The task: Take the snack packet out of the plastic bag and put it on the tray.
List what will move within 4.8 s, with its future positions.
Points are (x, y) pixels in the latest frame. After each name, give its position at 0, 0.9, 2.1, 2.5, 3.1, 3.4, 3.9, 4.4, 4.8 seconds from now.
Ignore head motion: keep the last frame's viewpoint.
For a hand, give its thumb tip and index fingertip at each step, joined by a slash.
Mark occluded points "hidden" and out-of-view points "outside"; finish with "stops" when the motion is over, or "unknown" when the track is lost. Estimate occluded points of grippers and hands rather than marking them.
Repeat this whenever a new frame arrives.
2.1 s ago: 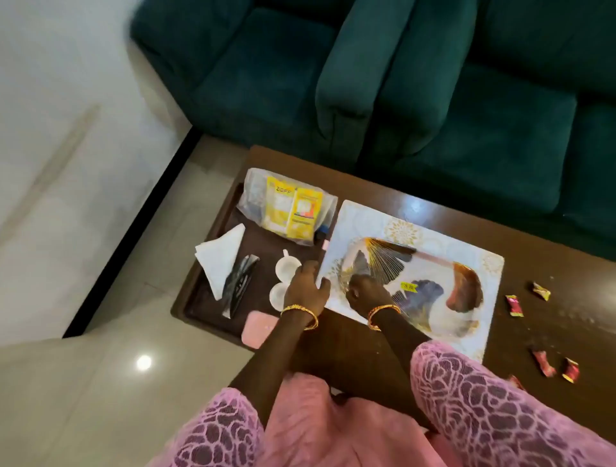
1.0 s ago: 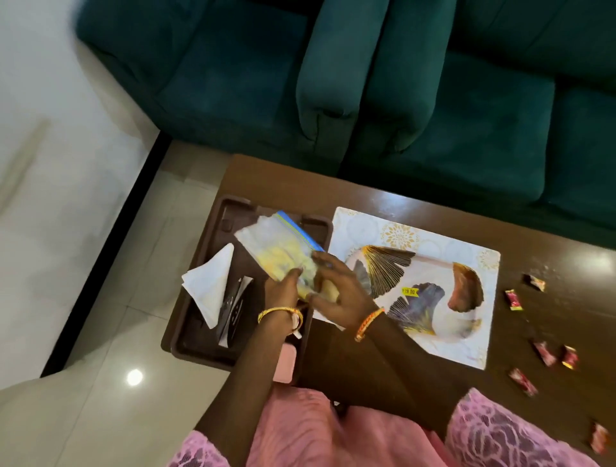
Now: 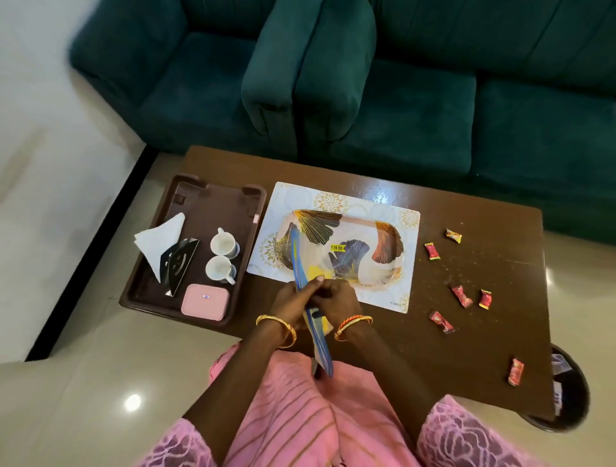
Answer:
clear zip bag with blue seal: (310, 299) (308, 295) (291, 303) (295, 300) (303, 298) (322, 281) (340, 274) (333, 281) (317, 301)
yellow ZOFF snack packet: hidden (319, 290) (302, 291) (319, 288) (404, 208) (391, 229) stops
yellow ZOFF snack packet: hidden (296, 304) (281, 316) (285, 314) (298, 305) (312, 294) (329, 286) (320, 291) (311, 301)
left hand: (315, 275)/(314, 289) (250, 292)/(251, 287) (270, 302)/(267, 304) (267, 302)/(265, 295) (289, 279)/(282, 287) (307, 268)/(297, 278) (314, 265)/(305, 279) (301, 285)/(294, 277) (286, 304)/(282, 292)
right hand: (310, 298)/(305, 295) (379, 278)/(379, 271) (298, 298)/(305, 305) (303, 276)/(315, 293) (422, 204)/(419, 197) (402, 222)/(402, 216) (402, 228)/(407, 220) (378, 223)/(375, 222) (309, 318)/(324, 309)

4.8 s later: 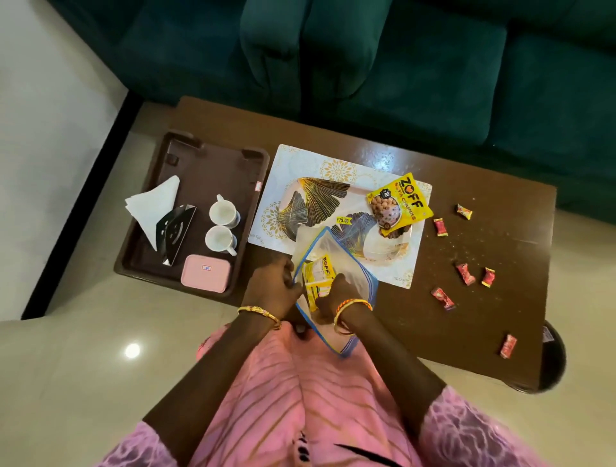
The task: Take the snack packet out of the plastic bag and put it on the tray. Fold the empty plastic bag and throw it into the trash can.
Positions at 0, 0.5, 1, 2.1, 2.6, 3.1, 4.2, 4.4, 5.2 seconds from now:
clear zip bag with blue seal: (333, 287) (319, 295) (311, 290) (311, 273) (318, 276) (316, 263) (317, 254) (303, 282) (289, 269)
yellow ZOFF snack packet: (320, 279) (312, 282) (307, 275) (414, 248) (401, 244) (387, 240) stops
left hand: (296, 284)/(291, 271) (285, 296)/(280, 284) (285, 291)/(278, 273) (288, 258)/(281, 238) (298, 263)/(288, 248) (293, 256)/(277, 247) (265, 236)/(265, 229) (257, 231)/(253, 213) (271, 267)/(273, 258)
right hand: (317, 297)/(332, 287) (315, 293)/(313, 289) (300, 272)/(317, 301) (429, 253)/(427, 248) unknown

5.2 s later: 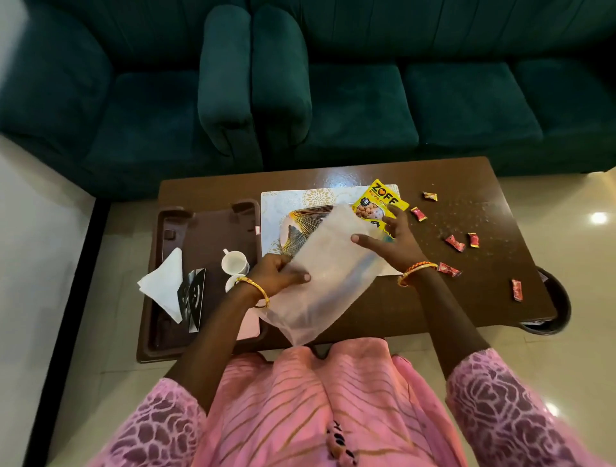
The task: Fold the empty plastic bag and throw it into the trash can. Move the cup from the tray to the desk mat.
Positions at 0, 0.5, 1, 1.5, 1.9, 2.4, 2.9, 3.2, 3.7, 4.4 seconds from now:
clear zip bag with blue seal: (322, 274) (314, 274) (339, 288) (396, 275) (482, 270) (566, 277) (564, 298) (548, 299) (539, 292) (539, 292)
left hand: (308, 276)/(306, 270) (306, 278)/(309, 269) (302, 268)/(327, 270) (379, 280)/(375, 264) (460, 269)/(447, 252) (551, 262)/(542, 254) (540, 288)/(549, 290) (535, 294)/(525, 290) (568, 277)/(570, 268) (403, 281)/(393, 255)
right hand: (353, 241)/(383, 214) (328, 272)/(331, 255) (362, 271)/(354, 264) (444, 267)/(443, 251) (497, 273)/(493, 261) (575, 291)/(571, 295) (567, 310)/(574, 322) (546, 304)/(554, 318) (589, 291)/(588, 291) (446, 282)/(453, 268)

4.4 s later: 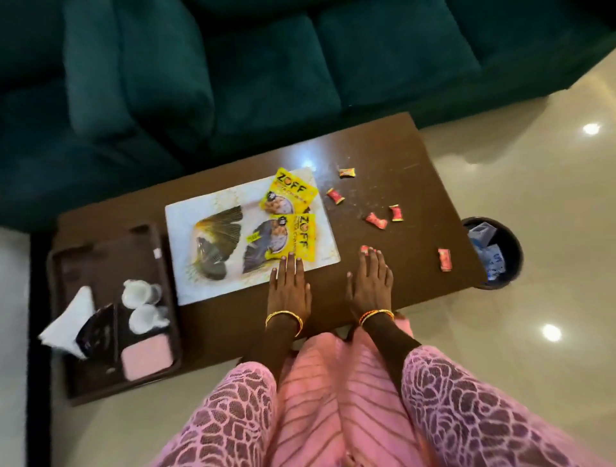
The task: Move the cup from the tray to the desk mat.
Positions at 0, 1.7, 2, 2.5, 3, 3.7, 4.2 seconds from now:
small white cup: hidden (136, 285) (194, 238) (254, 211) stops
small white cup: hidden (146, 313) (159, 280) (230, 252) (244, 251) (268, 245) (270, 246)
left hand: (301, 286)/(290, 259) (133, 322)/(141, 331) (144, 285)/(152, 294) (215, 255)/(219, 264) (229, 250)/(230, 261) (266, 262)/(272, 255) (268, 264)/(275, 259)
right hand: (344, 279)/(356, 260) (141, 279)/(147, 274) (204, 239)/(211, 233) (261, 209)/(266, 206) (247, 231)/(253, 226) (273, 241)/(273, 236) (273, 243)/(276, 238)

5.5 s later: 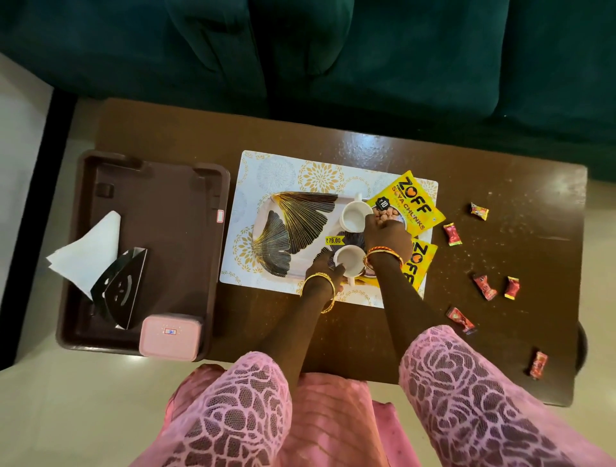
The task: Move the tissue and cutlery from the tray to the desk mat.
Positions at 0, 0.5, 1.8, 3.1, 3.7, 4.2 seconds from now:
white folded tissue: (86, 255) (86, 255) (84, 261) (101, 300) (108, 297) (188, 235)
dark metal napkin holder: (119, 288) (119, 288) (119, 288) (115, 291) (121, 294) (193, 231)
left hand: (346, 267)/(336, 256) (285, 279)/(283, 273) (90, 281)/(80, 279) (102, 338)/(103, 328) (103, 312)/(97, 303) (154, 251)/(155, 228)
right hand: (372, 214)/(376, 230) (337, 249)/(337, 260) (99, 259)/(93, 233) (119, 275)/(103, 280) (123, 281)/(111, 275) (203, 238)/(201, 218)

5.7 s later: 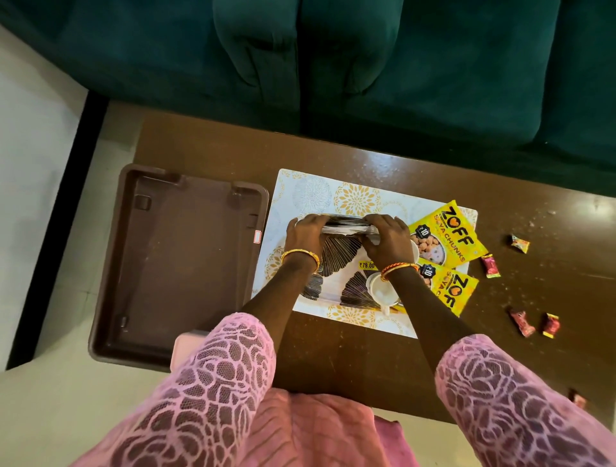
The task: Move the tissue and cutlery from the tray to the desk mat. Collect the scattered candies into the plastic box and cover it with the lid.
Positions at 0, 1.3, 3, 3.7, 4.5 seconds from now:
pink plastic lid: (190, 350) (199, 353) (549, 454) (535, 402) (554, 410)
small clear plastic box: hidden (201, 355) (485, 420) (453, 386) (456, 372)
red wrapped candy: (497, 356) (497, 356) (497, 356) (497, 356) (509, 369)
left hand: (320, 234)/(324, 213) (172, 362)/(174, 355) (497, 384)/(484, 387) (446, 349)/(450, 372) (447, 333)/(471, 361)
right hand: (362, 239)/(366, 219) (220, 372)/(233, 364) (565, 457)/(568, 450) (514, 427)/(512, 416) (505, 363)/(508, 362)

